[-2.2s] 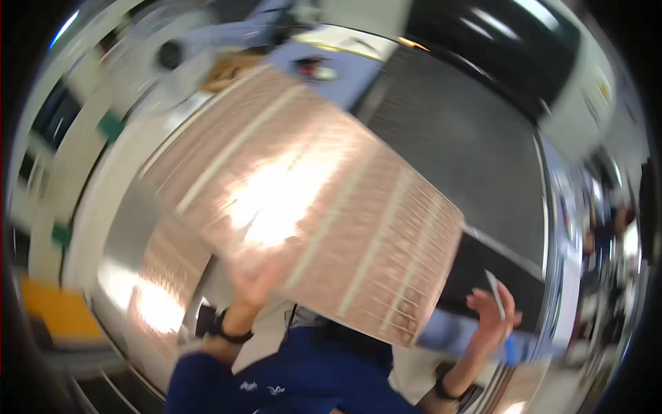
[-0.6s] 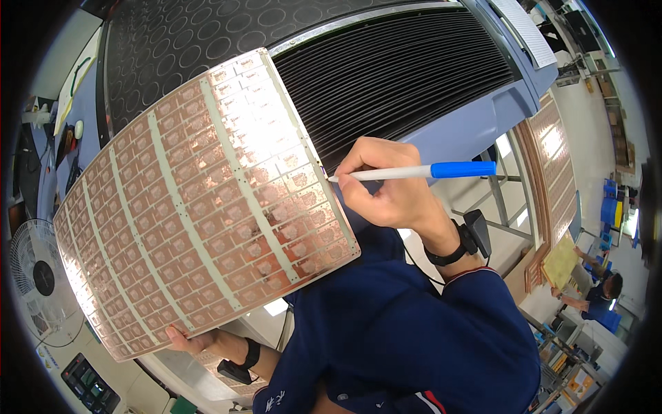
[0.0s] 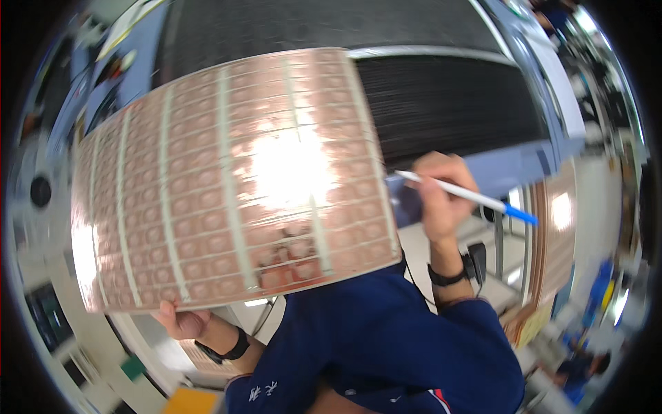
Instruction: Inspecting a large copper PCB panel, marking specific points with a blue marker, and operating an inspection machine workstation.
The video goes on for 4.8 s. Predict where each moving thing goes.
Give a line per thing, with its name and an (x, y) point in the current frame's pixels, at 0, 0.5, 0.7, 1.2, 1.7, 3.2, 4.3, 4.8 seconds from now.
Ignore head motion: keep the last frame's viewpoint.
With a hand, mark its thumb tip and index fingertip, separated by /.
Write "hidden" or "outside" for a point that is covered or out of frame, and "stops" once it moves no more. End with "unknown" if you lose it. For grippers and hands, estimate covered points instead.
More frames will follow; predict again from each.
copper PCB panel: (222, 181) (135, 362) (168, 345) (186, 332) (156, 351) stops
copper PCB panel: (559, 223) (559, 223) (559, 223) (559, 223) (559, 223) (562, 230) (433, 29) outside
white marker with blue cap: (471, 196) (477, 204) (484, 205) (482, 212) (536, 226) (540, 262) (510, 221) (399, 226)
left hand: (155, 309)/(153, 292) (205, 390)/(199, 384) (210, 357)/(209, 350) (224, 323)/(230, 327) (193, 280)/(190, 280) (187, 273)/(179, 267) (119, 271)/(122, 263) (138, 233)/(151, 240)
right hand: (421, 177)/(420, 176) (442, 183)/(438, 178) (451, 186)/(448, 180) (449, 191)/(446, 183) (523, 190)/(520, 184) (544, 265)/(552, 257) (501, 146)/(495, 126) (366, 150)/(347, 154)

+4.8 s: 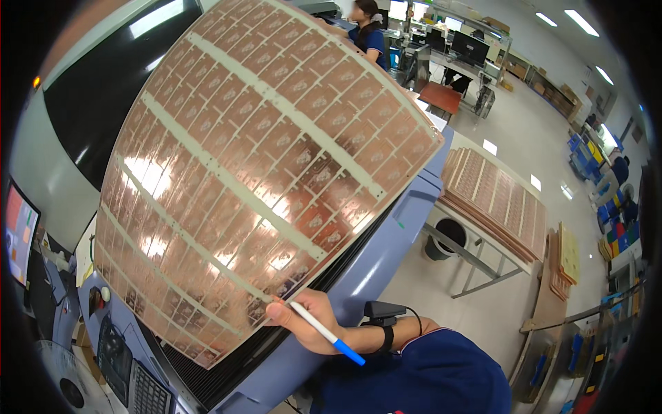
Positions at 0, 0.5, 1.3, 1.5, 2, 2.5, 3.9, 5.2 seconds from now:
copper PCB panel: (238, 171) (197, 244) (191, 243) (203, 235) (216, 216) stops
white marker with blue cap: (327, 333) (266, 304) (226, 305) (225, 308) (197, 318) (185, 287) hidden (198, 308)
left hand: outside outside/(186, 413) outside outside (160, 349)/(154, 344) (188, 316)/(181, 311) (194, 327)/(186, 322) (197, 330)/(192, 327)
right hand: (269, 306)/(266, 312) (221, 316)/(215, 301) (214, 321)/(207, 292) (218, 322)/(210, 295) (190, 321)/(183, 307) (198, 322)/(196, 314) (209, 334)/(209, 326) (214, 337)/(213, 328)

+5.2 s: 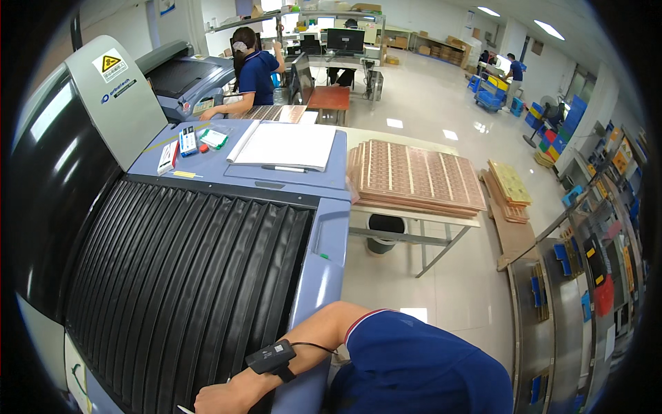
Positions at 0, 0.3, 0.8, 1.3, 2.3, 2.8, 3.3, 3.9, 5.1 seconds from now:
copper PCB panel: (157, 317) (157, 317) (157, 317) (157, 317) (157, 317) (157, 317) (157, 317) (157, 317) (145, 348)
white marker with blue cap: (185, 410) outside outside outside outside outside outside outside (197, 336)
right hand: outside outside outside outside outside outside outside outside (198, 347)/(175, 337)

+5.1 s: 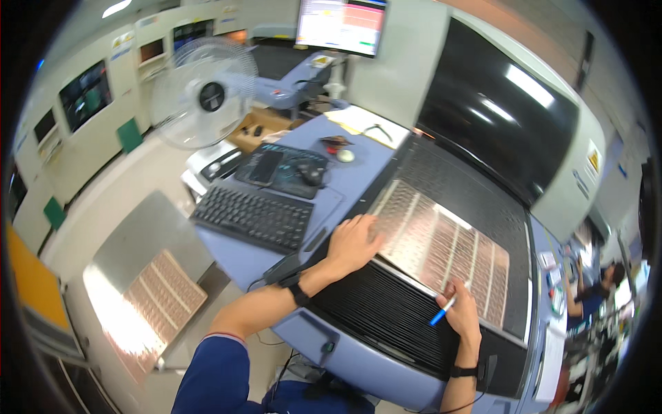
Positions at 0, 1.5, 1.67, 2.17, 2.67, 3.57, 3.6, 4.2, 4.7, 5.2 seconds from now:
copper PCB panel: (443, 246) (444, 253) (444, 256) (452, 254) (512, 234) (512, 234) (512, 234) hidden hidden hidden
white marker with blue cap: (450, 303) (451, 329) (450, 327) (437, 323) (429, 320) (401, 333) (402, 333) (403, 338) (402, 341) (413, 343)
left hand: (381, 235)/(375, 218) (389, 274)/(385, 247) (385, 274)/(382, 250) (377, 263)/(370, 245) (267, 228)/(253, 208) (398, 301)/(402, 293) (398, 304)/(403, 295) (390, 304)/(396, 302) (391, 312)/(395, 309) (397, 317)/(402, 313)
right hand: (440, 301)/(450, 281) (444, 310)/(454, 297) (441, 309)/(452, 295) (428, 311)/(444, 292) (424, 312)/(438, 294) (401, 323)/(405, 313) (403, 325)/(406, 313) (399, 331)/(405, 313) (399, 333)/(404, 318) (406, 334)/(411, 317)

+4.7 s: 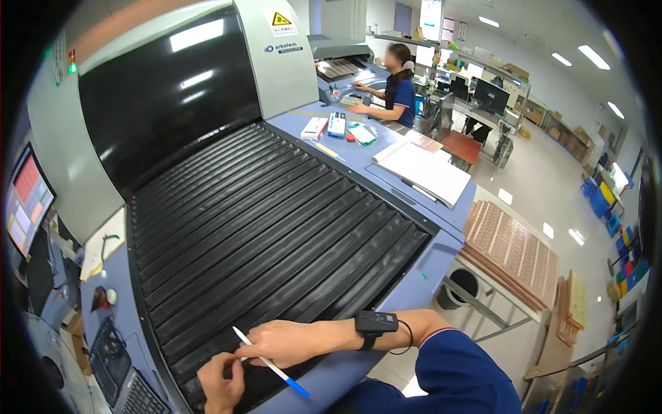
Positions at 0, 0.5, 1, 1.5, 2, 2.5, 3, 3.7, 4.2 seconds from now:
white marker with blue cap: (270, 363) (273, 358) (278, 355) (287, 342) (286, 349) (280, 355) (284, 354) (278, 358) (274, 361)
left hand: (234, 361)/(231, 358) (242, 358)/(237, 354) (246, 356)/(241, 351) (249, 349)/(245, 346) (249, 352)/(245, 351) (248, 355)/(243, 350) (249, 352)/(245, 349) (245, 356)/(241, 355) (239, 356)/(235, 354)
right hand: (259, 364)/(244, 354) (259, 362)/(242, 351) (263, 358)/(247, 350) (267, 344)/(249, 337) (269, 350)/(252, 343) (264, 357)/(247, 347) (267, 358)/(250, 347) (264, 361)/(250, 350) (260, 362)/(252, 352)

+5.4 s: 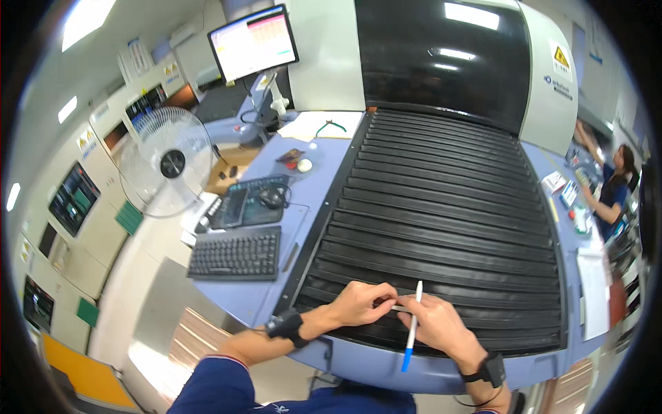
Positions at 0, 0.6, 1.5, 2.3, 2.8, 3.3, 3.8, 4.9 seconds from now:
copper PCB panel: hidden hidden hidden hidden hidden (433, 131) (433, 131) (363, 300)
white marker with blue cap: (413, 327) (421, 325) (448, 298) (428, 318) (425, 317) (430, 311) (461, 290) (494, 355)
left hand: (391, 306)/(392, 300) (396, 298)/(392, 291) (411, 304)/(406, 299) (396, 304)/(392, 299) (395, 306)/(392, 301) (368, 265)/(362, 262) (355, 252)/(338, 223) (258, 324)/(246, 292)
right hand: (402, 318)/(402, 303) (411, 316)/(408, 300) (428, 283)/(426, 270) (415, 307)/(416, 292) (412, 308)/(413, 293) (417, 298)/(418, 283) (452, 272)/(454, 258) (472, 339)/(460, 337)

